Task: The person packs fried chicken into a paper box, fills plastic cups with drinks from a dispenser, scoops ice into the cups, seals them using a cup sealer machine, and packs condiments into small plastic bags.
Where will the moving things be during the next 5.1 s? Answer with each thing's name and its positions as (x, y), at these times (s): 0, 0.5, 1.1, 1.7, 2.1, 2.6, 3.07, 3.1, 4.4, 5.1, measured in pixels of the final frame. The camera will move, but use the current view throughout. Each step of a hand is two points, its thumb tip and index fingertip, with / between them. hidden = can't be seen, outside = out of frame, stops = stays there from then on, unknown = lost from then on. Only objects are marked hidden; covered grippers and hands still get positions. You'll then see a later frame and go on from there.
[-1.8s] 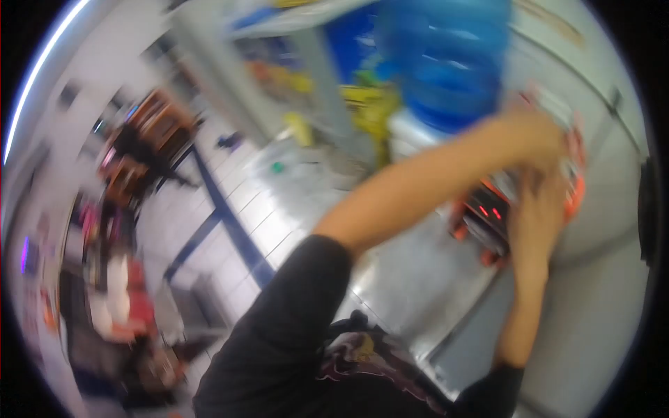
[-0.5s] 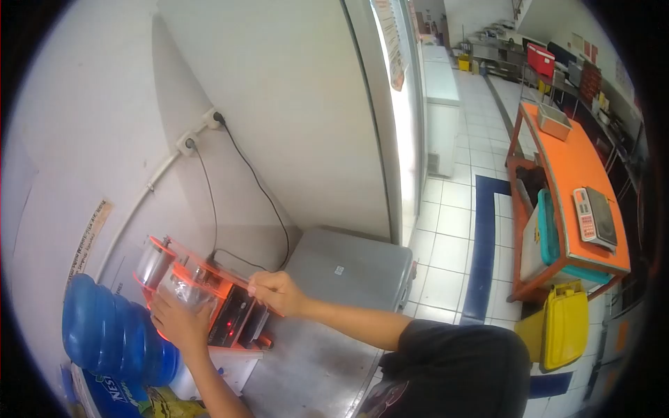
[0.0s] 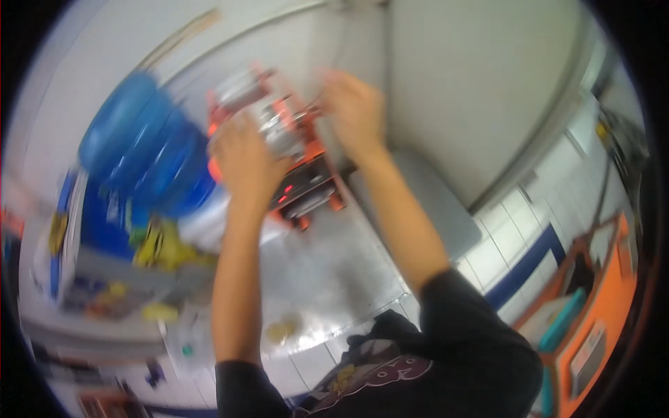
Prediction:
plastic cup of yellow drink: hidden hidden hidden hidden (305, 200) (252, 331) (229, 395) (231, 406) outside hidden
plastic cup of yellow drink: (282, 331) (282, 331) (282, 331) (282, 331) (282, 331) (282, 331) (287, 322) (287, 326) outside outside
cup sealer lever handle: (317, 108) (304, 96) hidden hidden hidden hidden hidden hidden hidden hidden
metal sliding cup tray: (311, 201) (311, 201) (311, 201) (308, 204) (324, 233) (330, 222) (330, 222) (330, 222) hidden hidden
left hand: (284, 153)/(247, 111) (289, 152)/(249, 115) (288, 152)/(252, 117) (288, 150)/(250, 110) (289, 152)/(255, 123) (322, 220)/(296, 201) (240, 390)/(216, 386) (240, 400)/(217, 397) outside unknown
right hand: (324, 87)/(314, 79) (310, 42)/(307, 57) (275, 15)/(274, 13) (317, 204)/(320, 209) (346, 258)/(341, 256) (330, 215)/(328, 211) (277, 354)/(258, 333) (273, 362)/(252, 342) outside outside

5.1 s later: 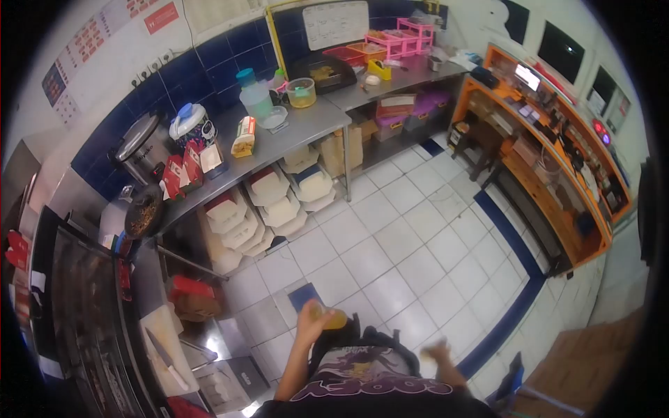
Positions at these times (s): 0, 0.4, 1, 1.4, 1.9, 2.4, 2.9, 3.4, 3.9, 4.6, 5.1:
plastic cup of yellow drink: (330, 319) (316, 181) (328, 98) (338, 84) stops
plastic cup of yellow drink: (429, 354) (413, 162) (370, 105) (349, 81) stops
small clear plastic bag: hidden hidden hidden hidden hidden hidden (373, 43) (372, 46) (370, 30) (375, 26) (353, 47)
left hand: (331, 313)/(314, 303) (325, 176)/(309, 168) (336, 96)/(324, 89) (346, 82)/(335, 76) (365, 55)/(355, 59) (385, 53)/(377, 58) (385, 53)/(379, 56) (385, 55)/(380, 58) (383, 53)/(378, 56) (380, 33)/(378, 35) (368, 47)/(358, 52)
right hand: (421, 347)/(436, 339) (403, 150)/(415, 140) (347, 85)/(345, 77) (368, 67)/(366, 64) (401, 58)/(402, 63) (368, 53)/(369, 54) (373, 48)/(372, 50) (373, 48)/(374, 50) (372, 26)/(371, 26) (370, 16)/(369, 18) (366, 47)/(364, 48)

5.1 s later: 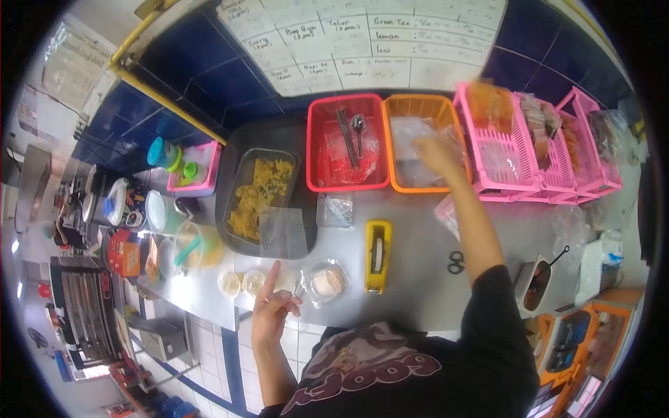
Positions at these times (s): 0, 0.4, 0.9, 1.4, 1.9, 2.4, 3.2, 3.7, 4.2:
small clear plastic bag: (282, 233) (291, 231) (290, 252) (280, 261) (281, 261) (348, 131) hidden hidden hidden
stack of clear plastic bags: (409, 136) (415, 132) (416, 150) (418, 143) (420, 127) (477, 174) (329, 261) (316, 270) (319, 246)
left hand: (286, 295)/(278, 265) (299, 290)/(293, 261) (294, 281)/(301, 262) (289, 291)/(296, 272) (290, 290)/(290, 267) (389, 157)/(376, 130) (278, 265)/(323, 242) (300, 281)/(316, 262) (309, 246)/(321, 235)
right hand: (420, 146)/(418, 142) (431, 122)/(428, 117) (421, 158)/(415, 140) (416, 164)/(413, 150) (439, 133)/(439, 118) (489, 212)/(497, 199) (367, 300)/(345, 296) (375, 293)/(381, 263) (428, 178)/(433, 170)

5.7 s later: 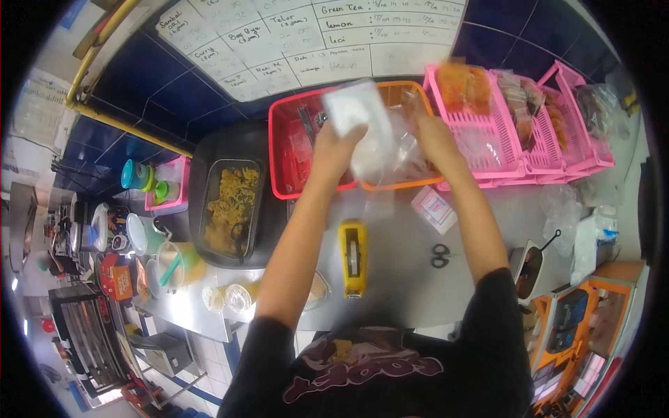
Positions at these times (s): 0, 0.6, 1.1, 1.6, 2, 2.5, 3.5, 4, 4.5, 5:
stack of clear plastic bags: (361, 125) (389, 125) (388, 138) (388, 138) (388, 138) (388, 138) (388, 138) (388, 138) hidden hidden
clear plastic bag: (408, 131) (478, 146) (322, 284) (261, 369) (264, 406) (257, 397) (235, 407) (228, 408) (226, 411) (235, 411)
left hand: (356, 135)/(341, 127) (403, 161)/(396, 143) (316, 294)/(317, 286) (274, 384)/(276, 375) (255, 401)/(254, 397) (242, 400)/(237, 397) (235, 404)/(229, 402) (227, 408)/(225, 407) (219, 410)/(213, 405) (224, 411)/(220, 406)
right hand: (414, 126)/(416, 122) (508, 161)/(519, 150) (357, 325)/(359, 317) (280, 379)/(273, 360) (267, 398)/(268, 395) (259, 402)/(262, 401) (239, 406)/(236, 409) (233, 408)/(230, 410) (231, 406)/(226, 407) (239, 405)/(231, 402)

